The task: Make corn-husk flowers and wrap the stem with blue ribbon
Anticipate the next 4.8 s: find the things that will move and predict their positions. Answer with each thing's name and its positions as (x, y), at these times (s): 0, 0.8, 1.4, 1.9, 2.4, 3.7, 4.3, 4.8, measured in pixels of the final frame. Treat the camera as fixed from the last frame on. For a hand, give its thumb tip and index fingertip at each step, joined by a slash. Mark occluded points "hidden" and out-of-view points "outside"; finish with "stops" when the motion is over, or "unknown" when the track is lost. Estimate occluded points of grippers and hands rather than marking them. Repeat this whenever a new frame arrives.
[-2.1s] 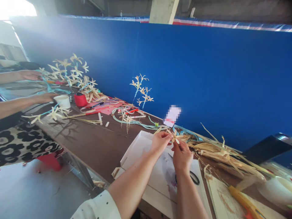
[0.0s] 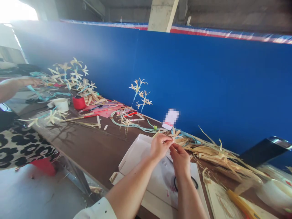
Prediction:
black-handled scissors: (180, 178) (180, 178) (179, 176) (182, 174) (190, 169) stops
right hand: (170, 144)/(169, 143) (181, 143)/(185, 140) (182, 179)/(184, 173) (185, 182)/(182, 172) (195, 178)/(189, 166) (186, 170)/(180, 170) (185, 170)/(181, 164) (188, 170)/(183, 161)

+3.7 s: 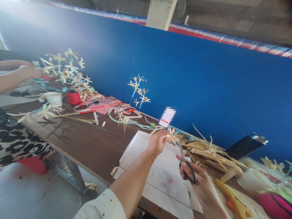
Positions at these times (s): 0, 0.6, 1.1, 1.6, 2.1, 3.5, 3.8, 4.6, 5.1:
black-handled scissors: (184, 163) (185, 164) (186, 163) (184, 160) (182, 160) (176, 175) (176, 175) (176, 179) (176, 179)
left hand: (168, 136)/(173, 135) (168, 136)/(172, 136) (171, 137)/(173, 139) (173, 140)/(175, 141) (175, 141)/(176, 142) (174, 139)/(175, 141) (174, 140)/(175, 142) (170, 139)/(174, 142) (169, 137)/(171, 142)
right hand: (182, 163)/(177, 163) (182, 163)/(178, 158) (185, 162)/(179, 155) (180, 158)/(178, 152) (178, 156)/(177, 151) (177, 182)/(181, 182) (174, 180)/(180, 179) (183, 151)/(182, 150) (181, 140)/(178, 140)

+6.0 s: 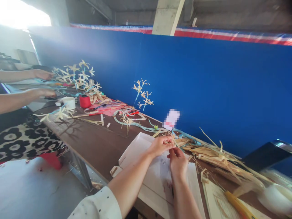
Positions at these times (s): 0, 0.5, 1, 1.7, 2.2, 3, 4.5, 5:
small corn-husk flower: (176, 142) (175, 140) (166, 125) (128, 115) (134, 117) (138, 121) (141, 121) (141, 121)
left hand: (176, 145)/(175, 139) (174, 143)/(173, 143) (168, 128)/(168, 129) (127, 115)/(128, 116) (135, 122)/(136, 121) (137, 126)/(136, 126) (174, 140)/(173, 144) (172, 138)/(175, 139)
right hand: (171, 146)/(169, 148) (169, 145)/(169, 147) (163, 150)/(168, 145) (159, 150)/(158, 148) (158, 150)/(158, 149) (157, 151)/(156, 151) (175, 146)/(173, 147) unknown

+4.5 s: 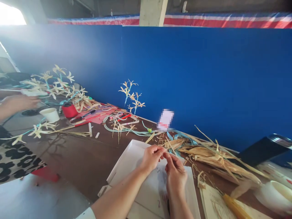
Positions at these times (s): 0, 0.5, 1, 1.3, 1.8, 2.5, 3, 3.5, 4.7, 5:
left hand: (166, 148)/(166, 152) (163, 147)/(168, 146) (165, 152)/(169, 148) (164, 151)/(167, 150) (162, 153)/(165, 153) (162, 152)/(165, 152) (164, 151)/(164, 152) (162, 149)/(161, 152) (162, 145)/(161, 151) (157, 140)/(154, 145)

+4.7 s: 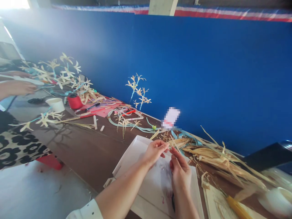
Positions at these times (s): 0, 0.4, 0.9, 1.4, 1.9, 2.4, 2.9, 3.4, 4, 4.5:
left hand: (169, 143)/(167, 149) (164, 138)/(160, 142) (167, 143)/(162, 141) (173, 150)/(172, 152) (171, 149)/(171, 147) (171, 149)/(172, 149) (172, 150)/(171, 150) (171, 147)/(167, 150) (169, 143)/(167, 148) (169, 147)/(172, 147)

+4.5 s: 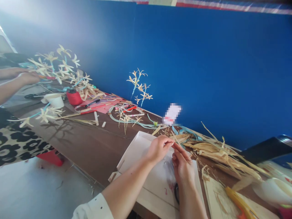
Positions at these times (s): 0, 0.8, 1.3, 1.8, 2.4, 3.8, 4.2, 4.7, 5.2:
thin corn-husk strip: (175, 141) (173, 140) (177, 143) (176, 144) (175, 144) (176, 145) stops
left hand: (172, 142)/(175, 142) (168, 143)/(169, 144) (170, 145)/(172, 146) (173, 144)/(173, 144) (173, 147)/(172, 147) (175, 148)/(173, 149) (178, 149)/(174, 148) (175, 144)/(173, 145) (178, 146)/(177, 145)
right hand: (176, 149)/(174, 144) (173, 151)/(170, 145) (172, 154)/(168, 151) unknown

